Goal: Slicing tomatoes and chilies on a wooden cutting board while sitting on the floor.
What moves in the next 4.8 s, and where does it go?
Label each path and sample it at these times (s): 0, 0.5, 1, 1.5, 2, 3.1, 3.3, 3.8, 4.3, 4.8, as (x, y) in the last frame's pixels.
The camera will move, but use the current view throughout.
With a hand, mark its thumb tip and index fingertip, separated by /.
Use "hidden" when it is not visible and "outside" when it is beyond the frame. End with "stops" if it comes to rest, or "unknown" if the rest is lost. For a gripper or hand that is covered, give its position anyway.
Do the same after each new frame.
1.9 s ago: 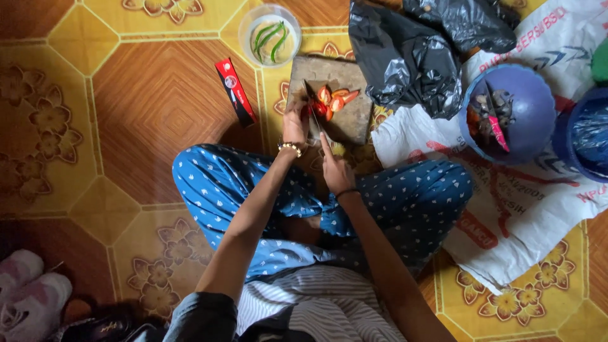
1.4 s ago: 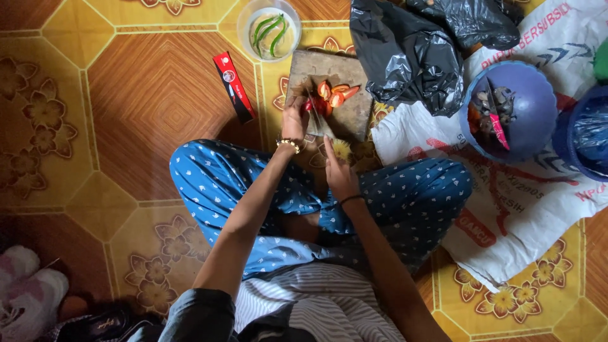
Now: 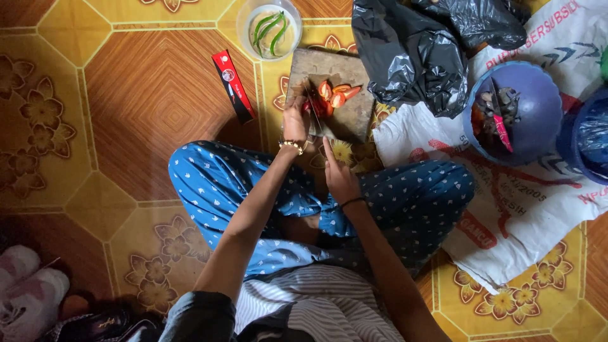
kitchen knife with red handle: (318, 122) (319, 123) (318, 112) (321, 122) (320, 111) (332, 134) (333, 135) (325, 138) (323, 142) (321, 137)
red tomato chunk: (313, 106) (313, 104) (312, 105) (311, 106) (310, 103) (306, 122) (310, 121) stops
left hand: (308, 109)/(307, 100) (309, 107)/(309, 97) (311, 108)/(309, 100) (313, 106)/(312, 99) (309, 107)/(309, 99) (310, 127)/(307, 119) (311, 125)/(308, 118) (311, 122)/(310, 118) stops
right hand: (328, 165)/(325, 139) (328, 165)/(325, 139) (331, 153)/(327, 126) (331, 164)/(327, 138) (331, 150)/(329, 124) (345, 161)/(350, 146) (344, 161)/(348, 144) (335, 170)/(341, 157) (329, 174)/(337, 168) (325, 163)/(332, 156)

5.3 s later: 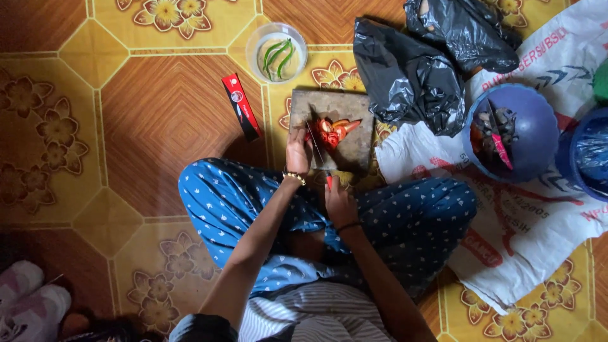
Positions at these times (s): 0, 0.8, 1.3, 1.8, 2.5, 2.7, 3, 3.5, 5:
kitchen knife with red handle: (320, 157) (319, 153) (318, 154) (313, 144) (316, 150) (315, 152) (313, 145) stops
right hand: (327, 188)/(335, 181) (325, 179)/(332, 170) (324, 180)/(331, 172) (320, 161)/(324, 165) (322, 173)/(327, 167) (321, 176)/(327, 169) (319, 168)/(325, 161) (322, 173)/(330, 165) (323, 171)/(329, 165)

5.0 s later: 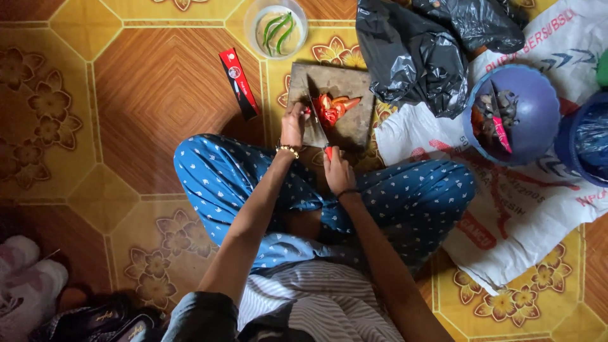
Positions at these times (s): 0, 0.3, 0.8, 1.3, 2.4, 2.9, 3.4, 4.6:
red tomato chunk: (307, 110) (307, 110) (309, 109) hidden hidden hidden (314, 90) outside
left hand: (309, 115)/(306, 111) (310, 115)/(308, 111) (308, 113)/(310, 109) (307, 111)/(307, 111) (303, 112)/(304, 112) (302, 113)/(303, 113) (313, 92)/(310, 90) outside

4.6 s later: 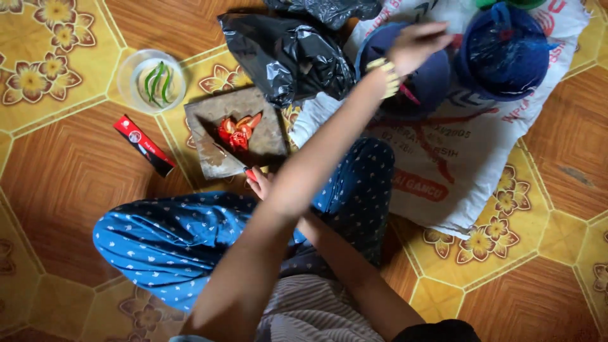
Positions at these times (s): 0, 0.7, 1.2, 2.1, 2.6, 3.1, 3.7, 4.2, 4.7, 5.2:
kitchen knife with red handle: (235, 160) (233, 145) (229, 145) (239, 143) (235, 145) (234, 149) (227, 147) (227, 150) stops
pile of tomato slices: (238, 131) (238, 131) (238, 131) (236, 123) (231, 121) (226, 121) (216, 118) stops
green chili: (166, 84) (166, 84) (171, 64) (217, 129) (212, 128) (211, 125) (214, 125) (217, 124) (208, 125) (210, 124)
left hand: (445, 41)/(446, 25) (154, 88)/(158, 86) (173, 79)/(171, 68) (224, 144)/(228, 132) (217, 147)/(223, 130) (219, 146)/(218, 134) (223, 146)/(220, 130) (224, 145)/(223, 131) (212, 137)/(210, 125) (215, 132)/(214, 123)
right hand: (249, 180)/(255, 170) (252, 177)/(256, 167) (250, 175)/(257, 168) (254, 169)/(262, 158) (251, 170)/(257, 158) (247, 176)/(253, 168) (241, 173)/(249, 162) (242, 177)/(248, 165) stops

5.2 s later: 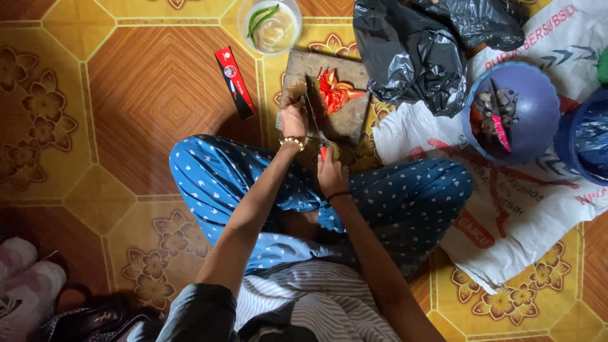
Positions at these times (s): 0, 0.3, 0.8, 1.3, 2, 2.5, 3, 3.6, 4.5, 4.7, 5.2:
kitchen knife with red handle: (315, 124) (317, 127) (314, 125) (315, 121) (313, 124) (313, 119) (313, 126) (313, 124) (327, 121) (326, 123) (332, 117)
left hand: (307, 101)/(309, 92) (307, 104)/(310, 93) (301, 100)/(306, 93) (303, 102)/(305, 93) (299, 99)/(301, 93) (298, 99)/(301, 92) (299, 97)/(299, 94) (296, 99)/(299, 93) (301, 95)/(299, 93) (313, 86)/(311, 82) (316, 67)/(315, 58)

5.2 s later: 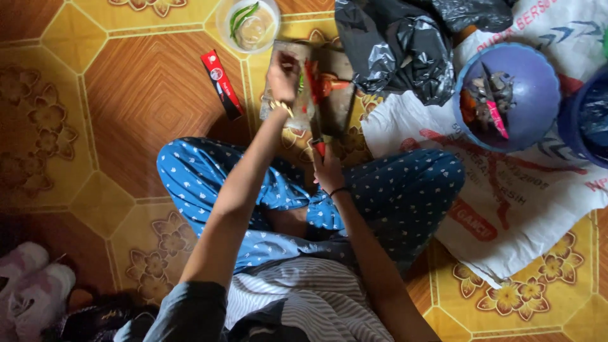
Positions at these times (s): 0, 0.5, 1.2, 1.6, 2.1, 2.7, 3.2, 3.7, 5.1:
kitchen knife with red handle: (313, 114) (319, 115) (319, 118) (316, 116) (319, 116) (313, 119) (312, 119) (310, 124) (299, 124)
clear round plastic container: (248, 22) (248, 22) (247, 24) (244, 48) stops
green chili: (241, 17) (241, 17) (241, 17) (241, 17) (243, 40) (223, 28) (236, 48) (273, 86) (280, 90)
left hand: (294, 64)/(292, 55) (290, 62)/(296, 56) (260, 59)/(262, 55) (263, 73)/(260, 72) (242, 43)/(242, 38) (234, 32)/(210, 6) (245, 52)/(243, 45) (278, 104)/(289, 96) (285, 110)/(292, 101)

